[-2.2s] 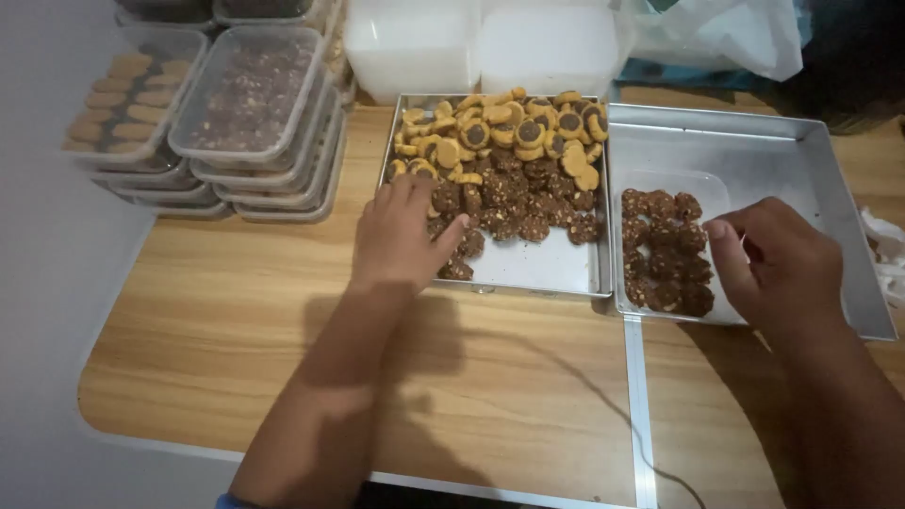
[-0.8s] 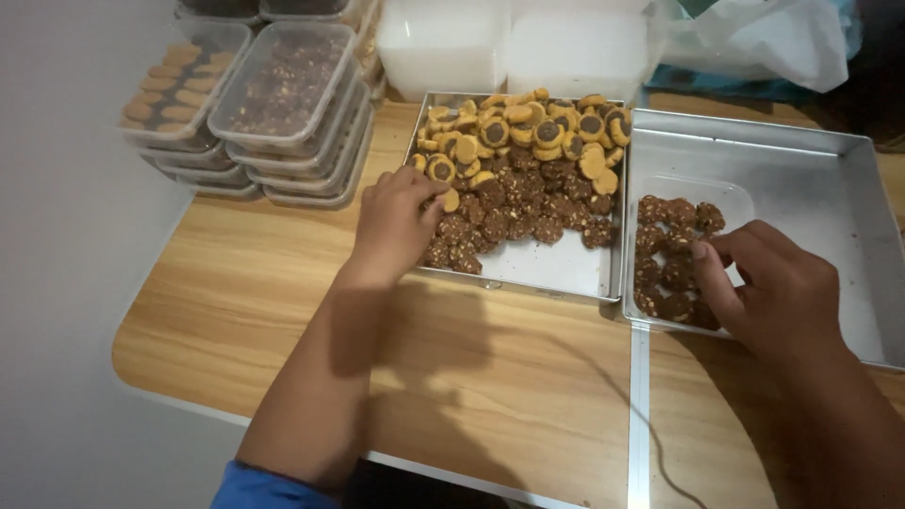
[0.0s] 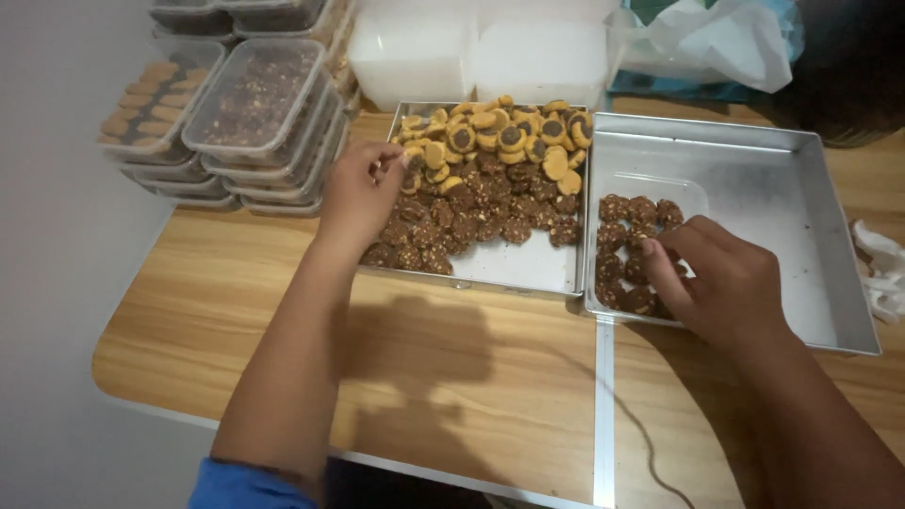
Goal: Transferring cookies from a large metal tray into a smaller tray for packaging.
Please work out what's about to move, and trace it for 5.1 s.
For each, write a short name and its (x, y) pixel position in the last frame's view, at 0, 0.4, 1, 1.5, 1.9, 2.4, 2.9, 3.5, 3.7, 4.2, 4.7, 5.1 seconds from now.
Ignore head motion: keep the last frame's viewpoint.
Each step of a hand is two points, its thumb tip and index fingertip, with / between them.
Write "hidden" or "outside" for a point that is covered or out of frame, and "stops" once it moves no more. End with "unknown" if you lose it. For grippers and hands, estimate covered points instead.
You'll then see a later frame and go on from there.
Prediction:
yellow cookie with chocolate center: (412, 156) (418, 123) hidden hidden hidden hidden hidden hidden hidden hidden hidden hidden
yellow cookie with chocolate center: (410, 181) (410, 181) (407, 183) (403, 137) hidden hidden hidden hidden hidden hidden hidden hidden
left hand: (402, 158)/(403, 150) (414, 121)/(417, 115) (418, 197)/(400, 171) (422, 142)/(411, 117) (439, 185)/(440, 188) (504, 230)/(497, 181) (507, 221)/(506, 179) (511, 234)/(511, 211) (461, 203)/(463, 197) (479, 274)/(451, 249) (450, 258)/(449, 260) (451, 258)/(445, 257)
right hand: (654, 242)/(654, 255) (650, 249)/(652, 259) (647, 249)/(650, 268) (645, 253)/(644, 263) (643, 252)/(646, 266) (635, 258)/(635, 262) (634, 259)/(634, 263) (632, 257)/(634, 269) (624, 266)/(630, 279) (502, 335)/(498, 311) (459, 312)/(463, 275) (463, 302)/(470, 270)

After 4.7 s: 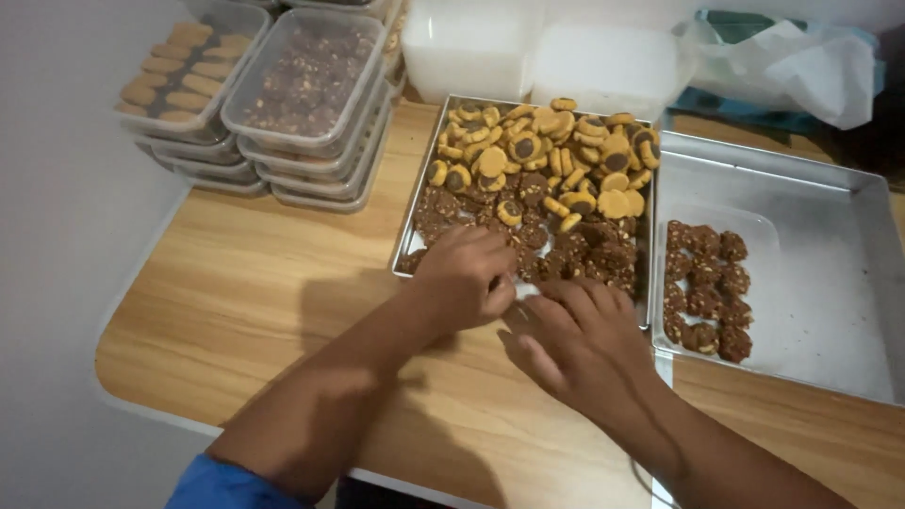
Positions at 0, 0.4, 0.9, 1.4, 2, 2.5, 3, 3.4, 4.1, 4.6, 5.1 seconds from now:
left hand: (503, 276)/(502, 278) (508, 278)/(501, 276) (522, 289)/(501, 284) (525, 285)/(510, 278) (521, 285)/(526, 263) (524, 285)/(513, 274) (525, 283)/(521, 273) (533, 282)/(530, 268) (539, 305)/(542, 272) (539, 305)/(550, 249) (537, 291)/(546, 236)
right hand: (518, 340)/(526, 301) (526, 330)/(536, 297) (526, 333)/(546, 280) (521, 338)/(535, 283) (519, 340)/(534, 284) (521, 340)/(538, 277) (520, 337)/(532, 279) (526, 330)/(532, 282) (532, 333)/(535, 275) (534, 333)/(537, 273) (537, 335)/(530, 283)

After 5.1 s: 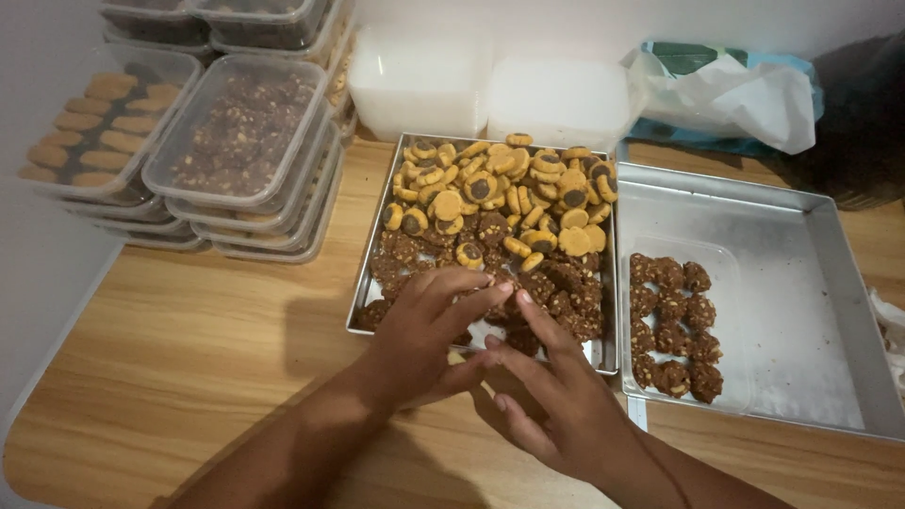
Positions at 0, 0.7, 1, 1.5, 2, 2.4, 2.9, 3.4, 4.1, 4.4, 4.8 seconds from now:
chocolate cookie with chopped nuts: hidden (494, 306) (489, 306) (478, 306) (472, 303) (485, 304) (491, 308) (493, 310) (497, 321) (497, 319) (504, 310)
left hand: (499, 351)/(504, 292) (492, 324)/(481, 298) (491, 326)/(478, 299) (489, 320)/(476, 294) (488, 313)/(469, 291) (493, 322)/(477, 296) (497, 327)/(481, 305) (491, 324)/(484, 304) (489, 330)/(488, 310) (484, 326)/(487, 311) (487, 333)/(495, 303)

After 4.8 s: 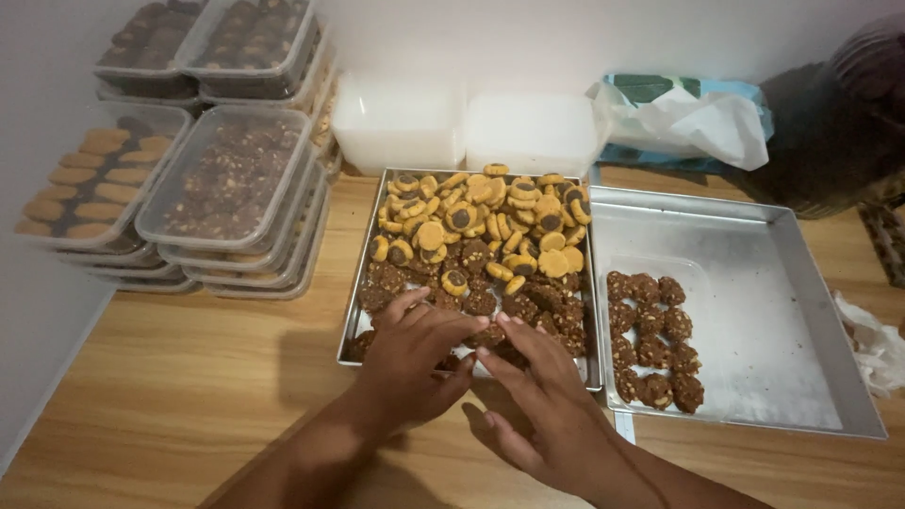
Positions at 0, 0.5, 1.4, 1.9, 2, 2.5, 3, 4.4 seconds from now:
right hand: (487, 416)/(481, 355) (486, 417)/(478, 356) (479, 419)/(477, 359) (477, 419)/(477, 357) (488, 406)/(487, 342) (495, 399)/(503, 321) (496, 395)/(499, 329) (497, 403)/(505, 329)

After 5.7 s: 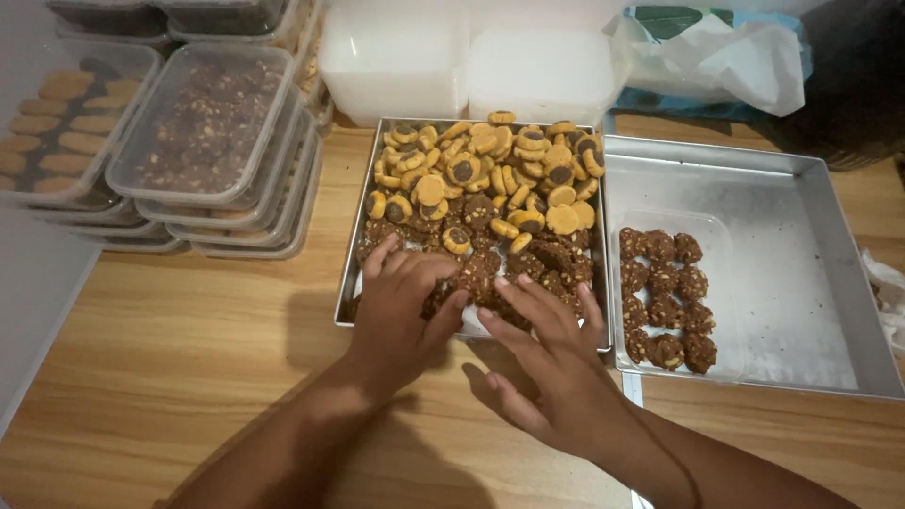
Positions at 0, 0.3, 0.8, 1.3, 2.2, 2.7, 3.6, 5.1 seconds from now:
chocolate cookie with chopped nuts: (477, 287) (478, 295) (506, 330) (502, 320) (514, 295) (517, 276) (511, 260) (495, 286)
left hand: (463, 295)/(457, 276) (473, 306)/(470, 287) (499, 342)/(501, 326) (493, 335)/(498, 307) (494, 334)/(497, 305) (496, 329)/(499, 280) (494, 326)/(492, 265) (480, 303)/(474, 292)
right hand: (489, 380)/(483, 316) (489, 379)/(479, 332) (533, 322)/(531, 305) (514, 335)/(509, 312) (529, 316)/(534, 299) (533, 315)/(531, 266) (528, 325)/(538, 254) (525, 331)/(514, 279)

